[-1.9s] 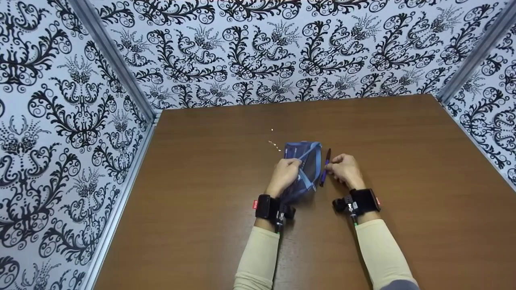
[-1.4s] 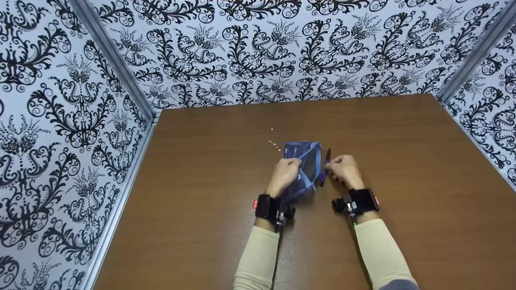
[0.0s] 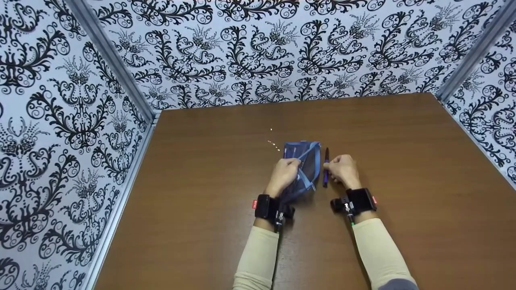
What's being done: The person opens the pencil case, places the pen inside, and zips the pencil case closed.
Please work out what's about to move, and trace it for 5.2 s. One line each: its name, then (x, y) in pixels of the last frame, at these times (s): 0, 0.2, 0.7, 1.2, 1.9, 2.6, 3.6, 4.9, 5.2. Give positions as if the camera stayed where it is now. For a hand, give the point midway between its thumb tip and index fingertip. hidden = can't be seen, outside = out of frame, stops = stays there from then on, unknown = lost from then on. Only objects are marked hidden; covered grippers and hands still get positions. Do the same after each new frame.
blue and black pen: (327, 167) (327, 167) (327, 167) (328, 167) (328, 168) (329, 167) (332, 164) (337, 150) (337, 148)
right hand: (328, 169) (328, 170) (328, 170) (328, 169) (329, 172) (330, 170) (331, 165) (338, 153) (338, 151)

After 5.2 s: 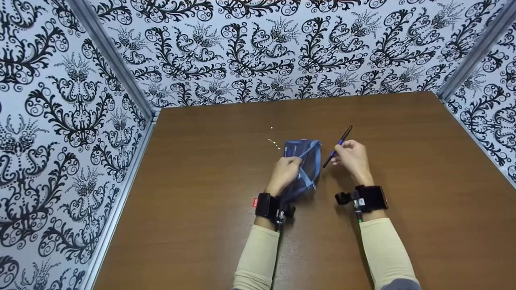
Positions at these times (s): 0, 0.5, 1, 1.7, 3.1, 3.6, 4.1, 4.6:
blue mesh zip pencil case: (304, 166) (304, 166) (304, 166) (304, 166) (305, 168) (305, 169) (310, 172) (314, 174)
blue and black pen: (338, 147) (335, 146) (329, 150) (322, 155) (315, 162) (308, 165) (314, 168) (318, 169)
left hand: (300, 167) (301, 166) (299, 167) (301, 167) (305, 164) (305, 168) (307, 170) (312, 172)
right hand: (339, 150) (337, 150) (330, 153) (324, 158) (316, 163) (328, 159) (336, 152) (338, 151)

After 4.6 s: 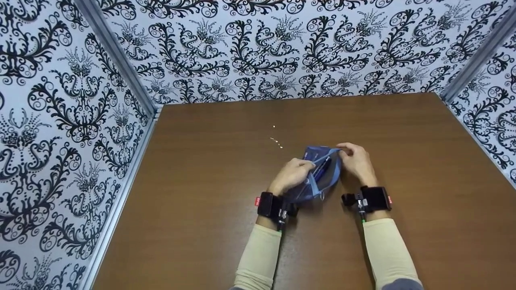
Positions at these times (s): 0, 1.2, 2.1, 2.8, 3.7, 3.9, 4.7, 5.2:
blue mesh zip pencil case: (317, 173) (328, 173) (333, 160) (327, 159) (338, 153) stops
blue and black pen: (321, 169) (339, 166) (338, 171) hidden hidden hidden hidden hidden
left hand: (315, 172) (305, 175) (305, 163) (303, 160) stops
right hand: (341, 151) (362, 148) (369, 153) (356, 137) (304, 161) (304, 163) (301, 162) (304, 158)

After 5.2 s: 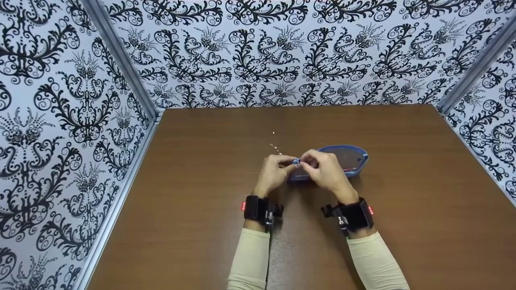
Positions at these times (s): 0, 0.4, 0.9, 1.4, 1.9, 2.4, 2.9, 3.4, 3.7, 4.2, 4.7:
blue mesh zip pencil case: (338, 160) (342, 161) (343, 161) (318, 171) (317, 170) (316, 169) (315, 169) (313, 169) (311, 168) (310, 168) (307, 169)
left hand: (300, 165) (301, 167) (301, 168) (297, 167) (294, 166) (292, 166) (290, 165) (285, 164) (282, 164) (279, 164) (273, 162)
right hand: (303, 164) (307, 159) (308, 161) (314, 159) (318, 159) (321, 159) (323, 158) (332, 157) (338, 155) (348, 154) (356, 155)

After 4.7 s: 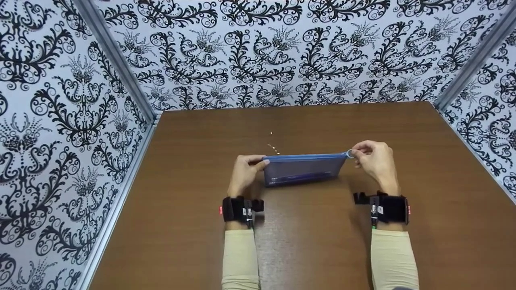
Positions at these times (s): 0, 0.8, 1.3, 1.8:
right hand: (353, 153) (347, 151) (345, 150) (342, 154)

